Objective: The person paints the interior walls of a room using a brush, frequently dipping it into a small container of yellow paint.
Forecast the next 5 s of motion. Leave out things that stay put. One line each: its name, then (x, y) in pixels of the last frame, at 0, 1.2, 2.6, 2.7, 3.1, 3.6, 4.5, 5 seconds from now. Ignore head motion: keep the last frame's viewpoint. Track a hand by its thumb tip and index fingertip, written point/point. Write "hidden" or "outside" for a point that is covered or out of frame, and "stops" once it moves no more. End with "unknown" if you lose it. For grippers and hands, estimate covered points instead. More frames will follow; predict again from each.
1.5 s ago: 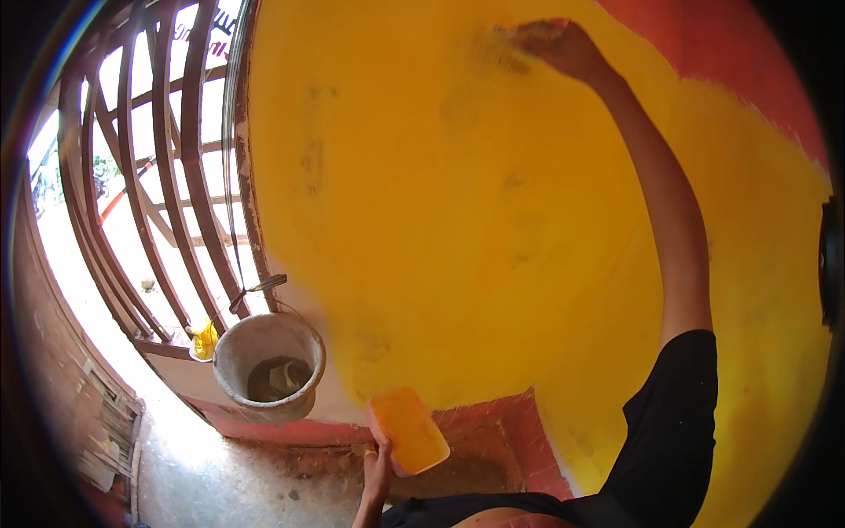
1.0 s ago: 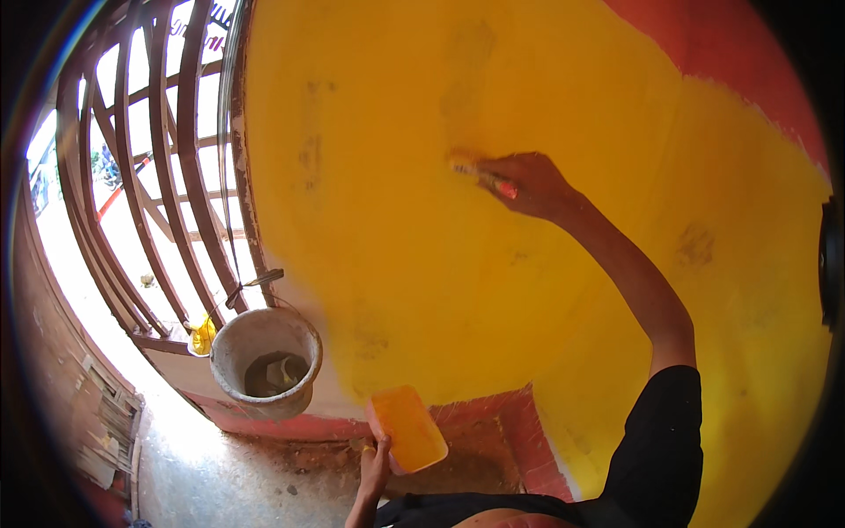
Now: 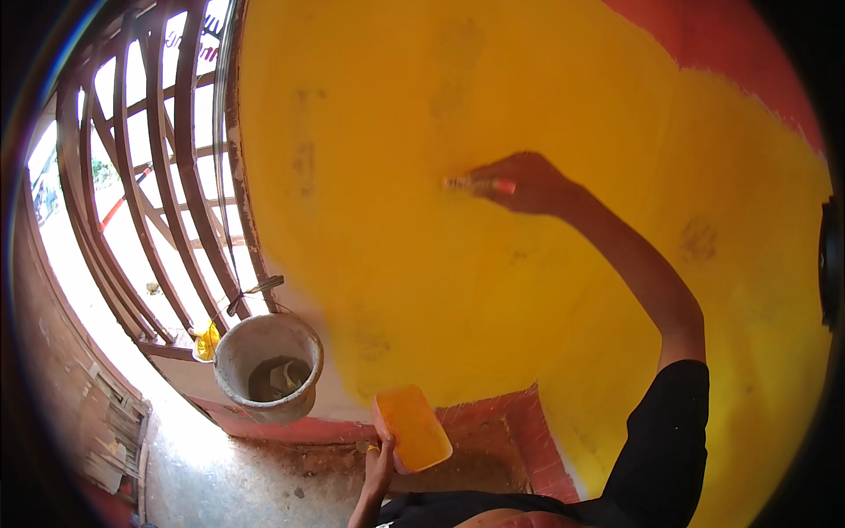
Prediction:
paintbrush with red-tipped handle: (475, 183) hidden (448, 192) (463, 150) outside (468, 130) (453, 137) (444, 140)
right hand: (481, 196)/(480, 184) outside (455, 194)/(447, 181) (456, 160)/(457, 151) outside (462, 144)/(463, 130) (448, 152)/(449, 140) (454, 161)/(431, 134)

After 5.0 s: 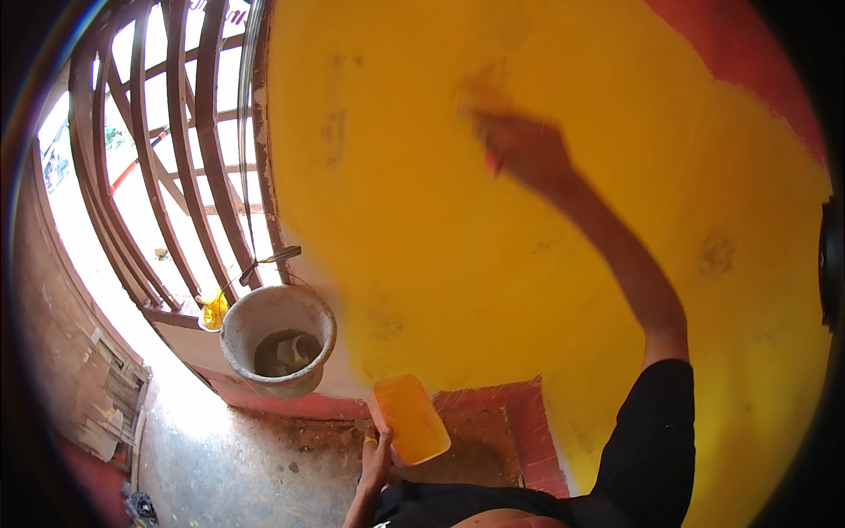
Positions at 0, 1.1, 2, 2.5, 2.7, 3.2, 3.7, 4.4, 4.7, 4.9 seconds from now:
paintbrush with red-tipped handle: (485, 121) (438, 315) (459, 415) (491, 394) (494, 390) (490, 387) (488, 381) (469, 140) (399, 67) (376, 169)
small rectangular plastic paint container: (411, 420) (396, 419) (416, 434) (425, 437) (427, 437) (427, 434) (420, 434) (386, 404) stops
left hand: (386, 430)/(385, 424) (373, 428)/(371, 427) (394, 439)/(391, 441) (404, 441)/(400, 441) (405, 443)/(400, 443) (406, 439)/(395, 432) (400, 439)/(390, 431) (362, 406)/(361, 403) (368, 403)/(373, 401) (368, 407)/(371, 402)
right hand: (493, 144)/(472, 114) (441, 321)/(432, 306) (449, 409)/(451, 405) (492, 385)/(496, 380) (498, 382)/(501, 377) (494, 379)/(493, 378) (506, 375)/(510, 371) (450, 134)/(455, 99) (385, 63)/(369, 36) (391, 182)/(368, 156)

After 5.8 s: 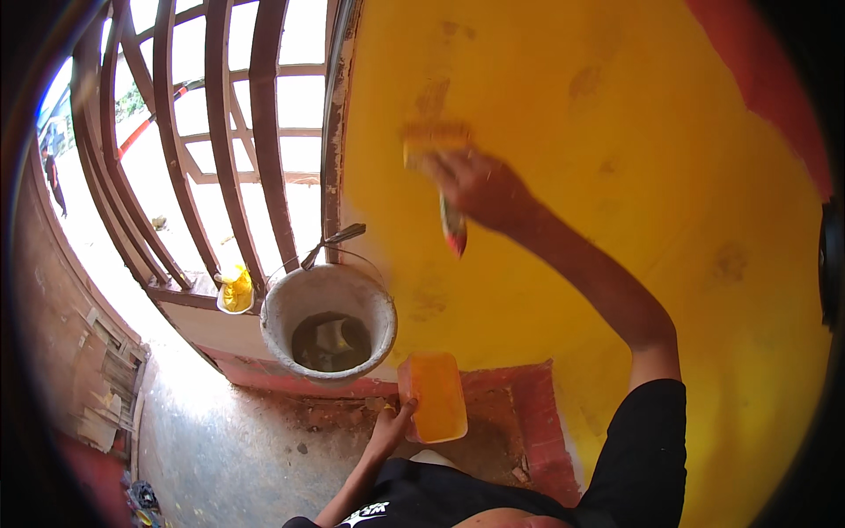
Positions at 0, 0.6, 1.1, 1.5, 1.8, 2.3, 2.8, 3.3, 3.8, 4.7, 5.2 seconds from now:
paintbrush with red-tipped handle: (444, 174) (434, 212) (427, 242) outside outside (437, 153) (448, 110) (495, 29) (424, 212) (429, 181) (461, 76)
right hand: (453, 179)/(438, 159) outside (433, 243)/(406, 222) outside outside (441, 169)/(421, 145) (457, 122)/(436, 90) (488, 46)/(483, 27) (435, 216)/(413, 189) (439, 186)/(418, 164) (478, 93)/(448, 53)

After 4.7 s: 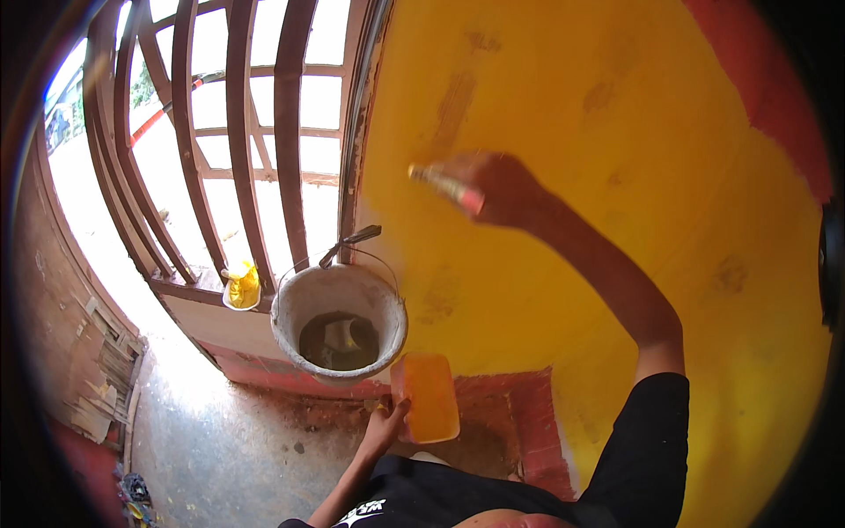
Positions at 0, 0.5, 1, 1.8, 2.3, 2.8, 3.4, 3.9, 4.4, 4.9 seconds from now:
paintbrush with red-tipped handle: (446, 186) (483, 86) (521, 33) (526, 17) (447, 188) (486, 81) (548, 17) (509, 59) (443, 224) hidden
right hand: (456, 192)/(436, 169) (499, 103)/(473, 63) (514, 49)/(505, 25) (518, 32)/(502, 8) (454, 196)/(434, 172) (501, 93)/(476, 59) (527, 1)/outside (505, 73)/(494, 59) (449, 226)/(432, 204) outside

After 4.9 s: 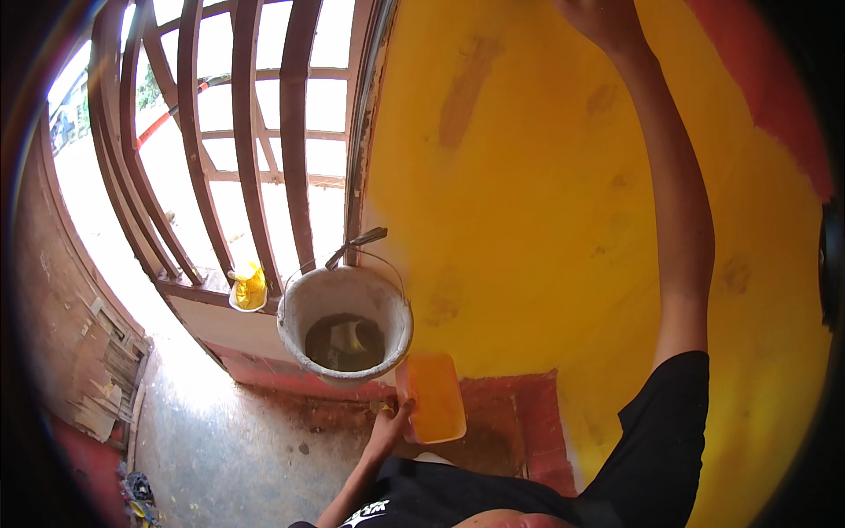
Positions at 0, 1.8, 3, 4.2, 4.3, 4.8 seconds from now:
paintbrush with red-tipped handle: hidden (564, 414) (565, 60) (582, 16) (582, 15) (439, 256)
small rectangular plastic paint container: (433, 399) (494, 417) (427, 406) (422, 398) (425, 400) (421, 408)
left hand: (409, 403)/(408, 400) (477, 422)/(466, 419) (403, 400)/(404, 399) (398, 393)/(402, 400) stops
right hand: outside (565, 405)/(562, 400) (551, 51)/(553, 16) outside (539, 10)/outside (443, 257)/(427, 233)

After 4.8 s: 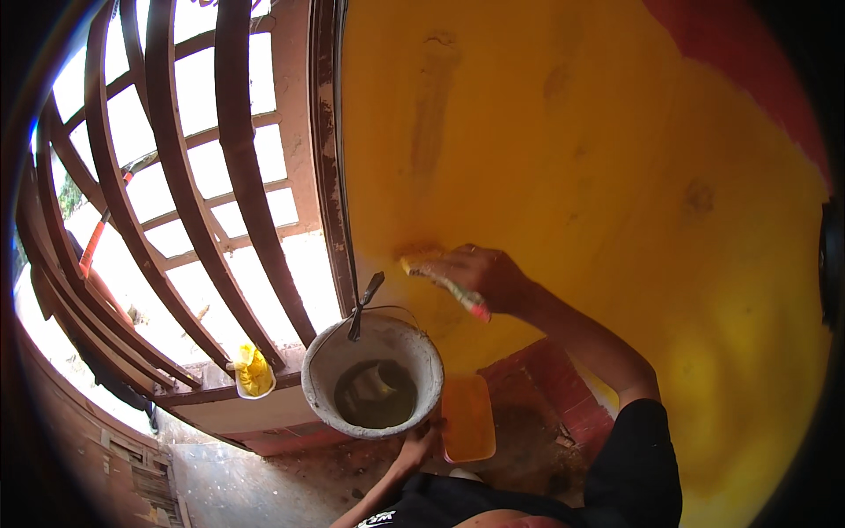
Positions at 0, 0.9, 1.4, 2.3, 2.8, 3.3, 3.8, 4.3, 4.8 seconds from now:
paintbrush with red-tipped handle: (444, 281) (490, 206) (500, 192) (478, 331) (506, 256) (501, 353) (590, 387) (590, 385) (617, 381)
small rectangular plastic paint container: (466, 418) (485, 414) (483, 412) (470, 418) (466, 416) (467, 417) (522, 399) (559, 394) (559, 387)
left hand: (439, 419)/(442, 424) (465, 424)/(466, 429) (468, 426)/(465, 426) (451, 427)/(448, 427) (443, 425)/(442, 420) (447, 425)/(446, 426) (508, 400)/(500, 404) (555, 395)/(539, 397) (546, 380)/(538, 381)
right hand: (446, 280)/(425, 263) (499, 214)/(483, 187) (504, 204)/(482, 189) (479, 333)/(464, 319) (506, 257)/(501, 240) (496, 360)/(494, 352) (586, 379)/(584, 373) (582, 383)/(582, 379) (621, 375)/(621, 374)

